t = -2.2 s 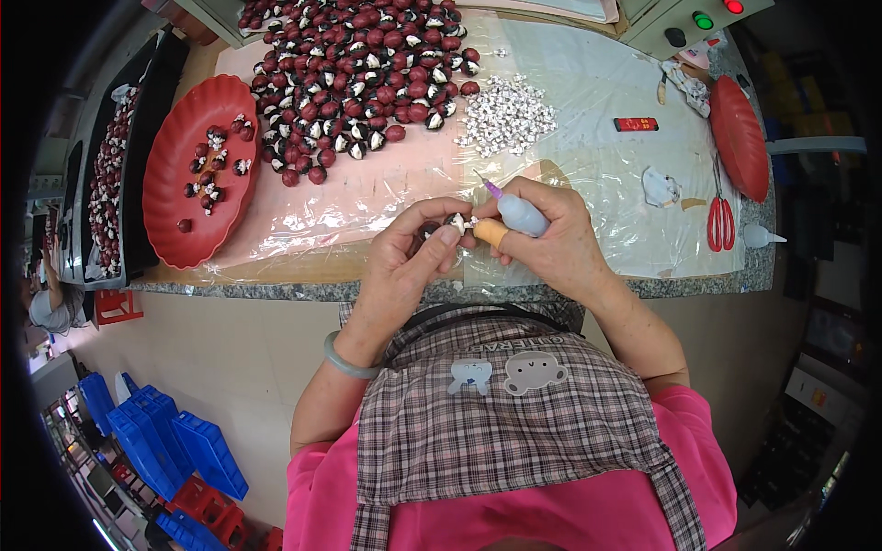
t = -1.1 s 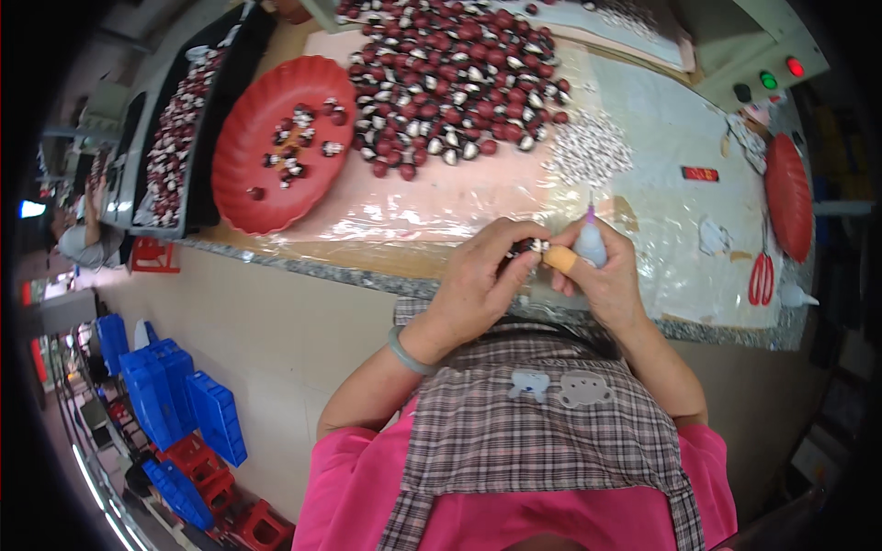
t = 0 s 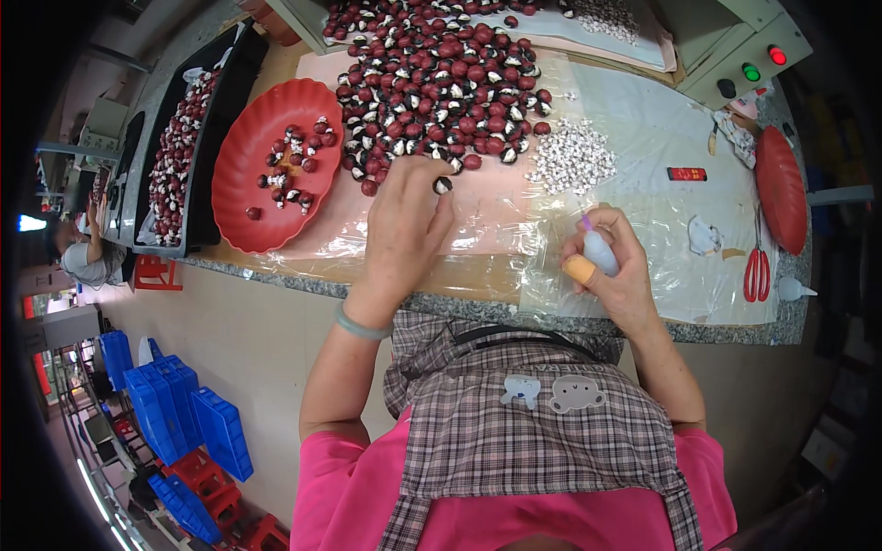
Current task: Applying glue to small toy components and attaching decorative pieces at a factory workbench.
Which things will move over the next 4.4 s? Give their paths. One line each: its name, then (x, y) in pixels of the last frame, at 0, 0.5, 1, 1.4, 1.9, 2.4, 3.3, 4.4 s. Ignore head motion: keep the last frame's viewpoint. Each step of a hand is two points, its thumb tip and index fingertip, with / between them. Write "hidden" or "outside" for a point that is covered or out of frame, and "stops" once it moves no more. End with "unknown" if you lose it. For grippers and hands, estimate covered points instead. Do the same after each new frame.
glue bottle with purple nozzle: (598, 249) (606, 240) (607, 253) (600, 256) (634, 241) (619, 203) (610, 215) (579, 256)
maroon, black and white toy body: (442, 185) (500, 238) (512, 249) (512, 250) (510, 249) (506, 245) (517, 246) (529, 251)
tiny white decorative piece: hidden hidden hidden hidden hidden hidden (571, 228) (536, 252)
left hand: (443, 193)/(447, 172) (493, 245)/(503, 220) (509, 256)/(515, 233) (509, 259)/(514, 234) (507, 255)/(513, 232) (504, 250)/(516, 229) (515, 250)/(525, 227) (528, 261)/(534, 235)
right hand: (573, 258)/(576, 232) (594, 254)/(604, 206) (596, 261)/(614, 209) (586, 265)/(607, 211) (627, 245)/(640, 211) (603, 209)/(608, 193) (581, 231)/(575, 224) (552, 261)/(548, 249)

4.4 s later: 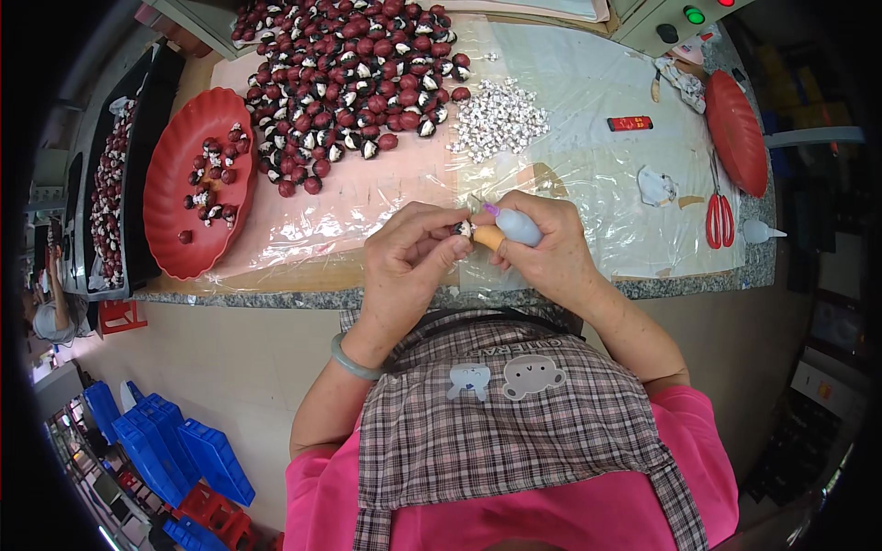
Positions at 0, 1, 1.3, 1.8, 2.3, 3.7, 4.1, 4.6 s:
glue bottle with purple nozzle: (517, 226) (536, 207) (554, 194) (562, 197) (560, 207) (560, 129) (571, 144) (531, 210)
maroon, black and white toy body: hidden (401, 185) (420, 195) (454, 216) (459, 220) (450, 217) (450, 214) (467, 221)
left hand: (461, 240)/(463, 211) (414, 190)/(412, 171) (436, 213)/(449, 193) (448, 226)/(456, 195) (458, 235)/(462, 204) (443, 225)/(452, 198) (446, 221)/(456, 196) (465, 230)/(476, 204)
right hand: (488, 235)/(482, 223) (524, 219)/(530, 191) (548, 197)/(541, 175) (565, 195)/(564, 149) (562, 208)/(564, 154) (549, 136)/(557, 121) (548, 155)/(548, 151) (498, 224)/(493, 213)

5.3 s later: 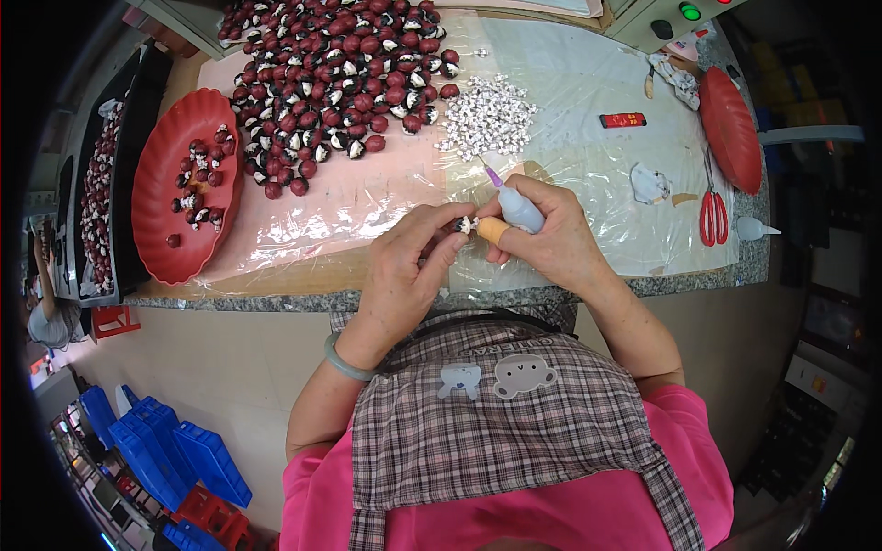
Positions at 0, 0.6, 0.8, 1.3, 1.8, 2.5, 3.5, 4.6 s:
glue bottle with purple nozzle: (518, 208) (529, 226) (529, 230) (544, 202) (541, 210) (557, 197) (551, 213) (530, 159)
maroon, black and white toy body: (375, 143) (375, 143) (375, 143) (375, 143) (390, 161) (440, 220) (451, 222) (427, 216)
left hand: (459, 239)/(465, 211) (468, 248)/(469, 218) (471, 248)/(474, 217) (388, 197)/(390, 182) (395, 167)/(386, 159) (423, 217)/(447, 200) (442, 221)/(453, 203) (417, 218)/(437, 198)
right hand: (486, 228)/(485, 220) (490, 235)/(490, 229) (488, 242)/(491, 239) (508, 209)/(508, 212) (510, 216)/(512, 195) (544, 202)/(555, 154) (540, 220)/(552, 161) (520, 170)/(521, 144)

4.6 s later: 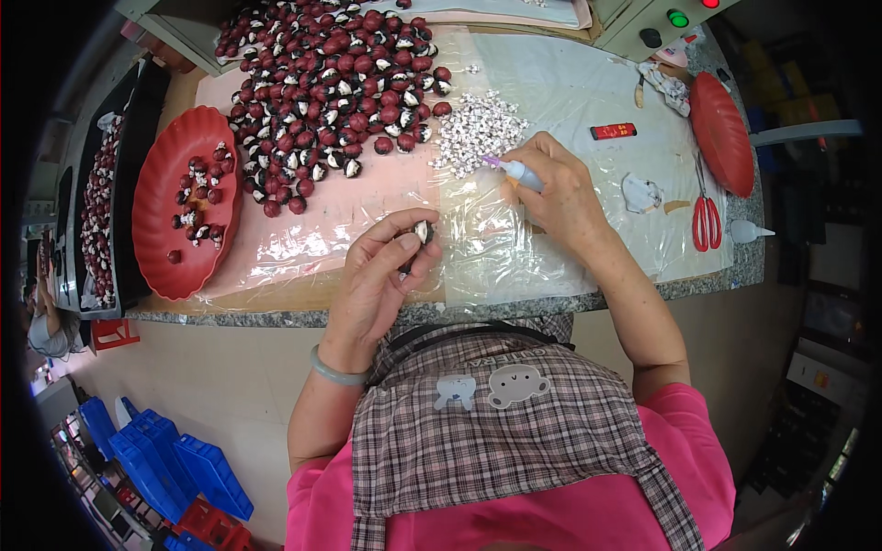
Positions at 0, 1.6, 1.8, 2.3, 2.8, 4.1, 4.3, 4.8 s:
glue bottle with purple nozzle: (521, 174) (518, 239) (517, 244) (524, 227) (535, 229) (543, 208) (543, 212) (534, 230)
maroon, black and white toy body: (422, 233) (453, 246) (452, 248) hidden hidden hidden hidden hidden
maroon, black and white toy body: (353, 167) (353, 167) (353, 167) (353, 167) (353, 167) (421, 236) (430, 236) (438, 242)
left hand: (412, 235)/(431, 215) (456, 258)/(456, 232) (453, 260)/(458, 234) (321, 225)/(318, 200) (296, 182)/(299, 161) (408, 233)/(423, 210) (416, 240)/(429, 216) (428, 247)/(440, 223)
right hand: (511, 184)/(512, 158) (471, 252)/(479, 243) (473, 253)/(478, 248) (480, 239)/(479, 229) (496, 238)/(494, 233) (539, 210)/(538, 183) (539, 215)/(542, 173) (533, 235)/(536, 183)

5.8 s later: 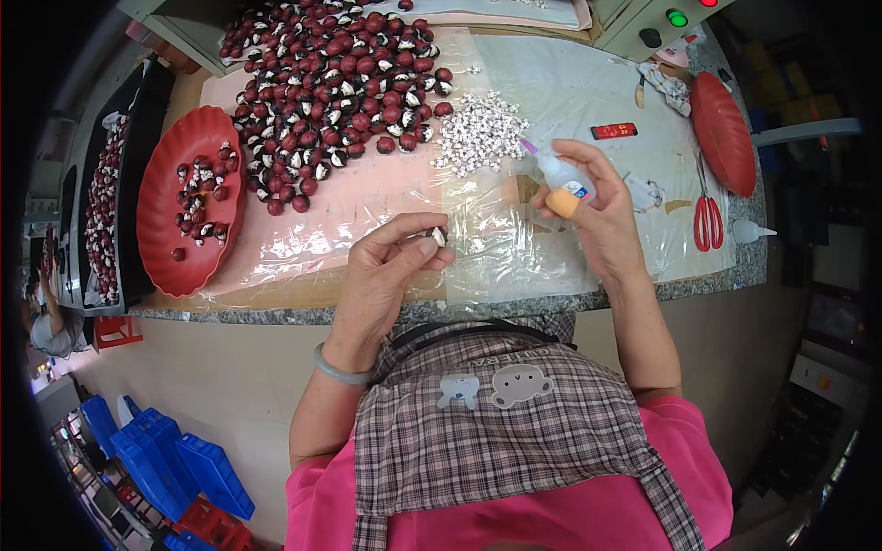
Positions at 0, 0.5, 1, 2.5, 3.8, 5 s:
glue bottle with purple nozzle: (564, 175) (514, 176) (512, 188) (510, 213) (505, 233) (527, 213)
maroon, black and white toy body: (386, 143) (386, 143) (386, 143) (386, 143) (386, 143) (398, 213)
left hand: (429, 243)/(439, 218) (430, 241)/(441, 214) (432, 240)/(443, 213) (438, 244)/(443, 215) (449, 254)/(450, 228) (393, 203)/(404, 195)
right hand: (556, 187)/(563, 161) (506, 183)/(506, 164) (502, 198)/(501, 174) (483, 238)/(476, 226) (468, 243)/(471, 241) (519, 224)/(512, 197)

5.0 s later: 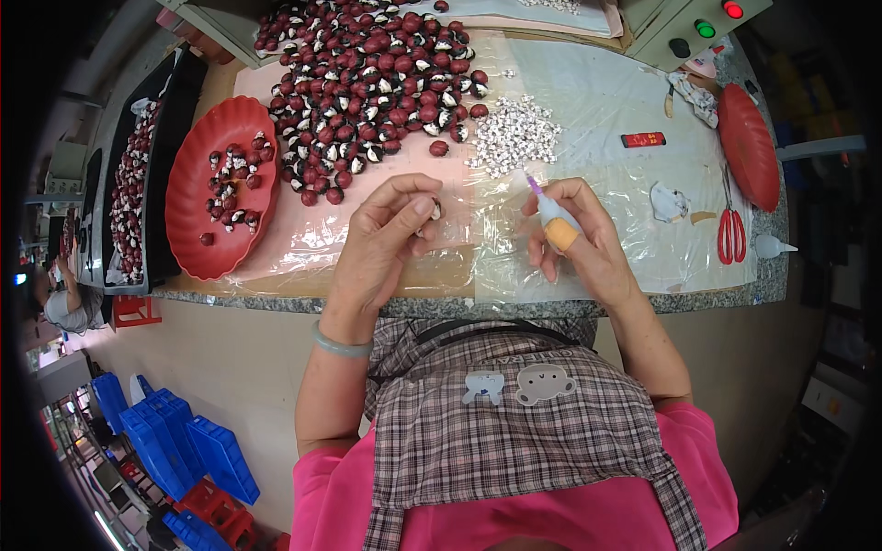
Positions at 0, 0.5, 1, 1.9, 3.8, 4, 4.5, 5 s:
glue bottle with purple nozzle: (557, 216) (568, 213) (574, 214) (563, 231) (510, 198) (530, 199) (527, 236) (525, 255)
maroon, black and white toy body: (431, 209) (452, 228) (468, 236) (473, 237) (421, 233) (440, 234) (464, 244) (469, 248)
tiny white decorative piece: hidden hidden hidden hidden hidden (493, 210) (479, 245) (476, 246)
left hand: (427, 200)/(438, 193) (442, 217)/(458, 208) (453, 228)/(469, 211) (464, 240)/(472, 219) (414, 237)/(426, 208) (432, 238)/(446, 213) (463, 250)/(475, 227) (469, 256)/(476, 233)
right hand: (548, 227)/(543, 200) (557, 222)/(560, 184) (564, 222)/(575, 170) (554, 240)/(565, 187) (504, 208)/(502, 185) (505, 216)/(504, 200) (492, 251)/(497, 239) (487, 261)/(497, 247)

